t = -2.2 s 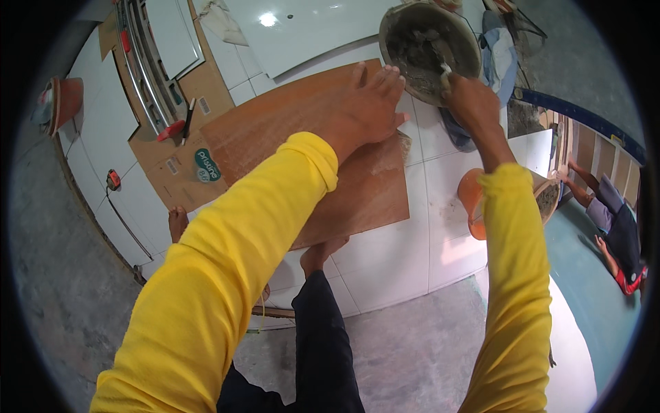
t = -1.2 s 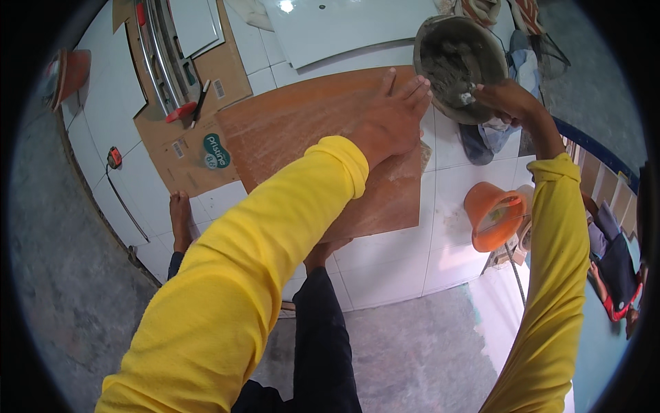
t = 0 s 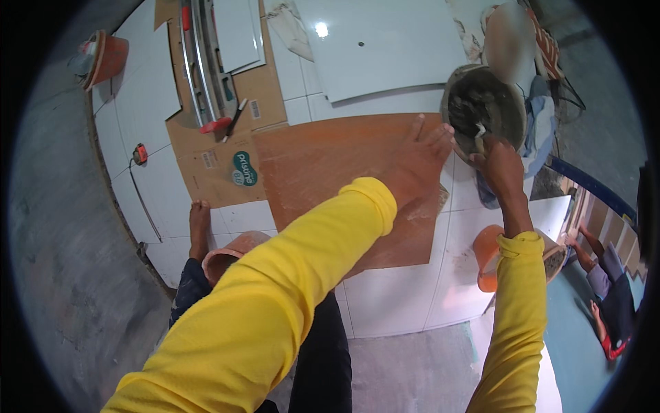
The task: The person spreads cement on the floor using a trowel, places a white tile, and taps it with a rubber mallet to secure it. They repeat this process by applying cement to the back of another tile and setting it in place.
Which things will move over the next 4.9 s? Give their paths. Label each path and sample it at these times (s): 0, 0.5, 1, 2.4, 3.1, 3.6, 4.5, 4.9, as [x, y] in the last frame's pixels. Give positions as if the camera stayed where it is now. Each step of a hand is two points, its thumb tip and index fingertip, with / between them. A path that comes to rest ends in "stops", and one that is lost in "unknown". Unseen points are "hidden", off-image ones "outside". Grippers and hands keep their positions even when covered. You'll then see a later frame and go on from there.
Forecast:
metal cement trowel: [480, 130] [481, 140] [471, 129] [511, 130] [473, 137] [486, 158] [370, 231] [383, 244]
left hand: [443, 170]/[455, 140] [441, 169]/[453, 139] [437, 171]/[451, 138] [442, 168]/[445, 135] [454, 158]/[453, 126] [418, 125]/[426, 102] [275, 197]/[283, 182] [270, 191]/[282, 179]
right hand: [486, 154]/[492, 146] [488, 148]/[496, 155] [480, 142]/[473, 154] [506, 150]/[515, 147] [480, 143]/[484, 154] [489, 181]/[483, 178] [366, 264]/[373, 256] [386, 276]/[380, 269]

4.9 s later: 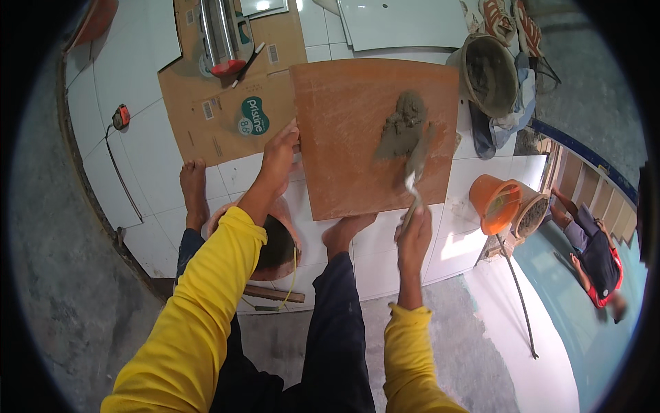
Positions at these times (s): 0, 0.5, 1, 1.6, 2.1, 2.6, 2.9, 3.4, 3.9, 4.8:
metal cement trowel: [411, 180] [378, 206] [412, 144] [437, 152] [351, 122] [361, 183] [427, 126] [407, 198] [384, 110] [343, 168]
left hand: [297, 128]/[304, 120] [280, 118]/[298, 118] [284, 120]/[298, 118] [282, 118]/[294, 117] [279, 113]/[302, 118] [271, 122]/[303, 129] [296, 149]/[305, 151] [295, 135]/[298, 136] [302, 137]/[303, 130] [277, 147]/[303, 164]
right hand: [421, 209]/[408, 207] [388, 229]/[391, 222] [411, 173]/[420, 159] [452, 172]/[438, 181] [362, 143]/[368, 138] [359, 220]/[365, 206] [418, 150]/[431, 137] [412, 219]/[402, 217] [397, 128]/[401, 127] [360, 186]/[364, 181]

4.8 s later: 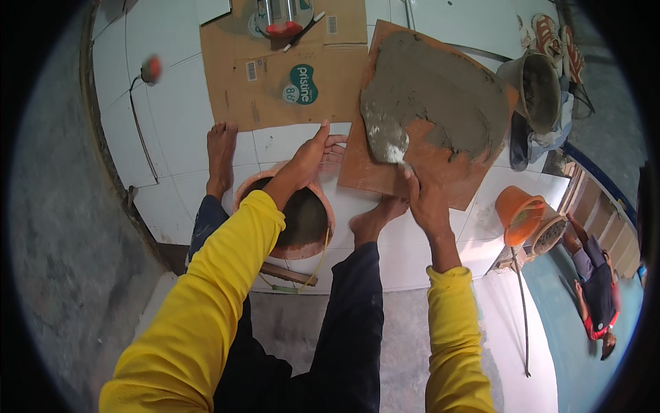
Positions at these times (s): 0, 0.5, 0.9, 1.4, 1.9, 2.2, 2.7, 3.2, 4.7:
metal cement trowel: [393, 153] [399, 167] [442, 171] [437, 204] [379, 204] [390, 209] [384, 218] [391, 226] [479, 149]
left hand: [327, 120]/[349, 143] [324, 119]/[348, 142] [327, 119]/[347, 142] [323, 118]/[345, 139] [323, 115]/[350, 139] [319, 115]/[347, 138] [241, 112]/[272, 117] [204, 233]/[200, 228] [222, 260]/[200, 224]
right hand: [408, 174]/[410, 170] [401, 197]/[410, 188] [450, 193]/[435, 193] [442, 226]/[432, 222] [392, 220]/[395, 217] [397, 233]/[399, 224] [390, 238]/[393, 230] [389, 253]/[394, 248] [481, 164]/[480, 163]

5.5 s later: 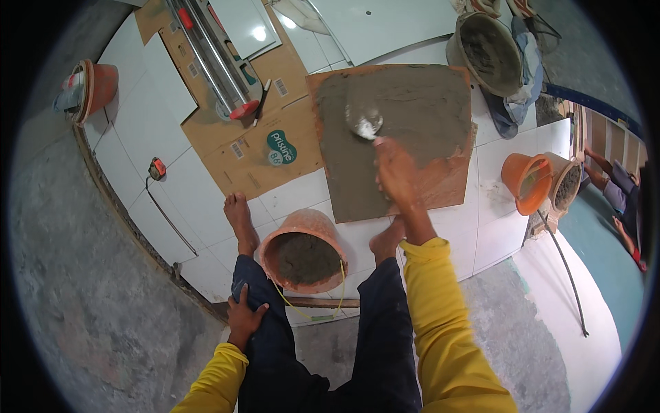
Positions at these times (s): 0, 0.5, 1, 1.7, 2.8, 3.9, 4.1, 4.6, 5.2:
metal cement trowel: [366, 127] [442, 136] [424, 207] [415, 209] [442, 227] [380, 218] [373, 223] [415, 214] [368, 209]
right hand: [378, 143]/[378, 147] [427, 143]/[433, 152] [418, 221]/[410, 220] [417, 230]/[417, 223] [447, 232]/[450, 228] [386, 230]/[376, 238] [372, 234]/[382, 239] [411, 233]/[418, 230] [373, 228]/[375, 228]

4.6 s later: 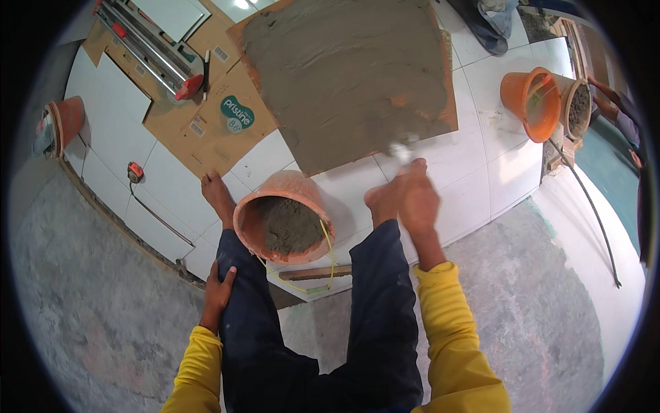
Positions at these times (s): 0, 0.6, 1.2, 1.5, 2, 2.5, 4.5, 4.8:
metal cement trowel: [401, 152] [343, 155] [343, 106] [446, 118] [437, 102] [421, 103] [375, 131] [364, 159]
right hand: [400, 174]/[409, 171] [352, 176]/[357, 177] [340, 133]/[357, 127] [442, 131]/[441, 137] [440, 114]/[436, 122] [411, 114]/[413, 122] [359, 155]/[353, 160] [373, 176]/[376, 171]

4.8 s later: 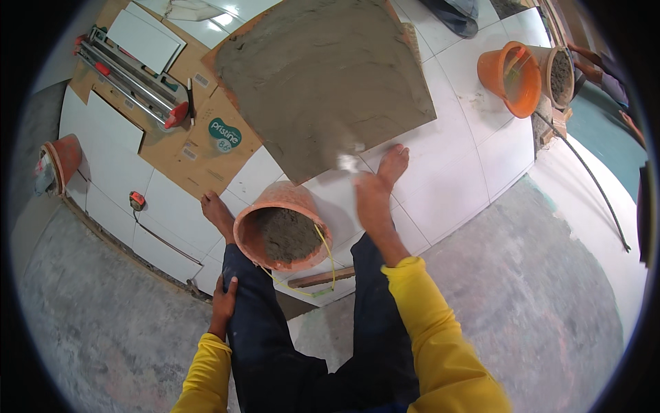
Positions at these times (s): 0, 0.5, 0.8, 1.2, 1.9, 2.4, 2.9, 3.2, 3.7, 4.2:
metal cement trowel: [348, 160] [382, 175] [368, 190] [361, 156] [278, 116] [296, 124] [321, 98] [256, 68] [306, 168] [275, 71]
right hand: [358, 175]/[361, 170] [388, 199]/[389, 193] [382, 202]/[382, 202] [361, 183]/[361, 186] [290, 129]/[299, 137] [309, 135]/[327, 138] [338, 120]/[347, 109] [267, 79]/[284, 71] [321, 193]/[331, 180] [290, 97]/[303, 88]

